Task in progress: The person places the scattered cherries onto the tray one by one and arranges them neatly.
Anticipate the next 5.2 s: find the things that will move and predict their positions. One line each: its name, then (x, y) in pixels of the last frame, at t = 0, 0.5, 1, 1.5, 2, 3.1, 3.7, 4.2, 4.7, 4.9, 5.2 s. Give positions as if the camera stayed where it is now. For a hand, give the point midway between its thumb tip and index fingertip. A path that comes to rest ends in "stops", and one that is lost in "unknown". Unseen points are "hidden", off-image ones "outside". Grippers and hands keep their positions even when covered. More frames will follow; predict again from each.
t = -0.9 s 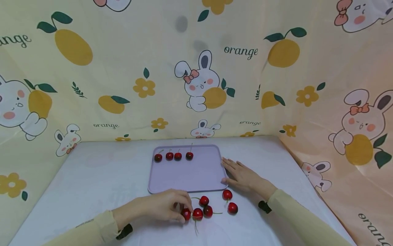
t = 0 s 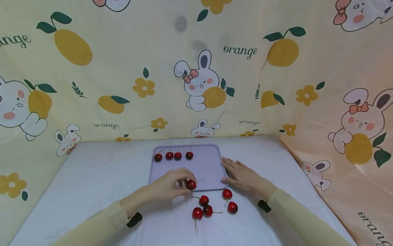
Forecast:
red cherry: (191, 184) (196, 166) (201, 156) (204, 150) (203, 153) stops
left hand: (196, 187) (200, 167) (205, 156) (208, 150) (207, 153) (206, 155) (203, 156) (200, 183) (202, 212) (202, 215) (203, 219)

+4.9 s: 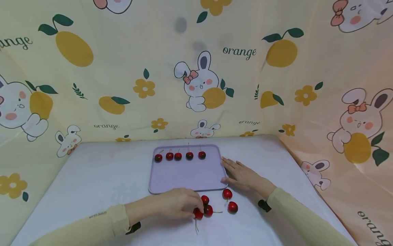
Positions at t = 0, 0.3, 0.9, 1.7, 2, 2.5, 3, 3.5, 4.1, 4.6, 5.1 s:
red cherry: (198, 214) (198, 215) (198, 218) (197, 220) (196, 222) (197, 215) (187, 193) (171, 179) (159, 175) (156, 175) (155, 175)
left hand: (203, 214) (203, 218) (203, 220) (202, 221) (203, 222) (202, 216) (192, 193) (177, 180) (165, 176) (162, 177) (161, 177)

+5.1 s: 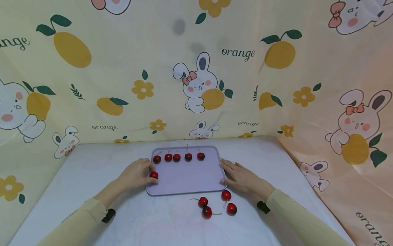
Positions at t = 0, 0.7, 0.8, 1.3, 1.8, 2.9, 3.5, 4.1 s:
left hand: (159, 178) (166, 169) (169, 169) (187, 175) (204, 191) (210, 207) (209, 208) (209, 210)

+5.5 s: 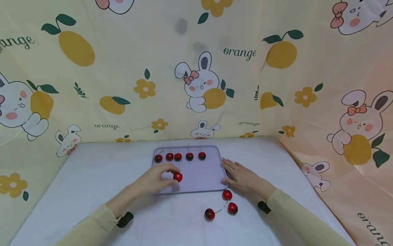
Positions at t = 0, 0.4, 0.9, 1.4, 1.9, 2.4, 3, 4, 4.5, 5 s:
red cherry: (177, 177) (170, 173) (168, 173) stops
left hand: (182, 179) (174, 174) (173, 175) (172, 175) (172, 176) (171, 174) (177, 175) (211, 208) (216, 215) (215, 217)

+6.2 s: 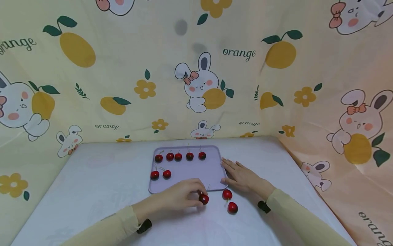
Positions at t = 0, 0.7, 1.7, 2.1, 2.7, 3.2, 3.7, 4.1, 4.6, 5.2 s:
dark red cherry: (204, 199) (185, 177) (177, 173) stops
left hand: (209, 200) (191, 179) (182, 174) (183, 174) (186, 171) (205, 182) (225, 200) (234, 209) (238, 211) (238, 215)

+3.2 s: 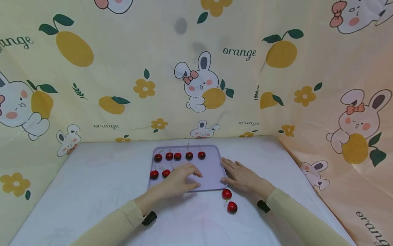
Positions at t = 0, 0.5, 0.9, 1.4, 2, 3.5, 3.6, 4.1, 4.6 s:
red cherry: (232, 207) (232, 207) (232, 207) (233, 210) (231, 213) (226, 206) (225, 204) (212, 190) (200, 176)
left hand: (204, 181) (224, 200) (234, 208) (238, 211) (238, 215) (231, 209) (229, 206) (216, 192) (205, 178)

